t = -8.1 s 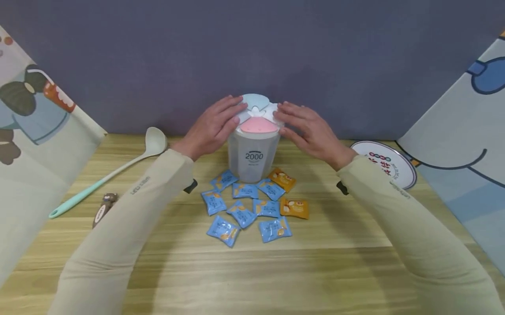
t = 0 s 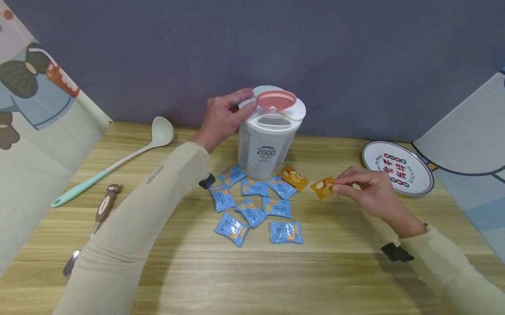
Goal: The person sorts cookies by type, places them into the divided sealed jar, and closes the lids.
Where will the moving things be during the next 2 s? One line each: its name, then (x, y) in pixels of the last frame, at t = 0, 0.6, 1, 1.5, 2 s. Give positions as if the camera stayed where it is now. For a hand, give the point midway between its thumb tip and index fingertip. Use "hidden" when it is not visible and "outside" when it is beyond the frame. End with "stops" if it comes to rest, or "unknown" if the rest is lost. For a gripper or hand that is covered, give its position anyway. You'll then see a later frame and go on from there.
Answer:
orange cookie packet: (324, 187) (325, 154) (321, 135) (308, 113) (296, 104)
right hand: (338, 189) (340, 159) (333, 140) (319, 118) (306, 110)

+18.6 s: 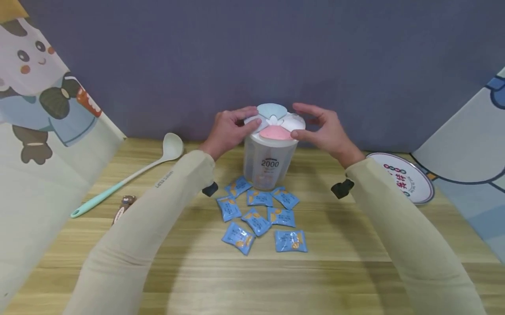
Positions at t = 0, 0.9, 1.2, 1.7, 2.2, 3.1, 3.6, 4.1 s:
left hand: (261, 115) (258, 123) (257, 123) (255, 122) (250, 120) (255, 126) (252, 125) (249, 126)
right hand: (294, 119) (293, 124) (296, 126) (300, 128) (301, 132) (296, 125) (298, 129) (297, 133)

